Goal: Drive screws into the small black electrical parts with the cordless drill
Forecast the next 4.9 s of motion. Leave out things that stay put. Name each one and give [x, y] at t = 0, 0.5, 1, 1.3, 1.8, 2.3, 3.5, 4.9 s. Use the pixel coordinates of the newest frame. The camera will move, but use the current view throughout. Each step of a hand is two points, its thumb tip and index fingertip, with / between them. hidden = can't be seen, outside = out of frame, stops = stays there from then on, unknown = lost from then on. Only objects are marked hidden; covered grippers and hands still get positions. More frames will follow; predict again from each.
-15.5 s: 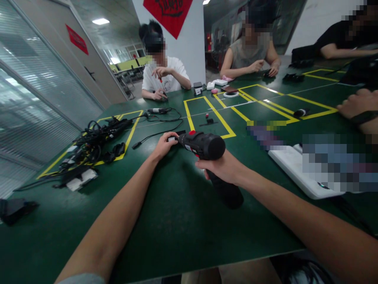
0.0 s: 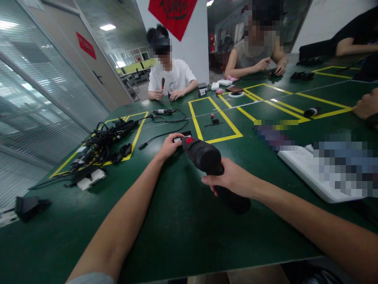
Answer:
black and red cordless drill: [211, 163] [219, 155] stops
right hand: [201, 182]/[203, 175] [209, 171]/[209, 168] stops

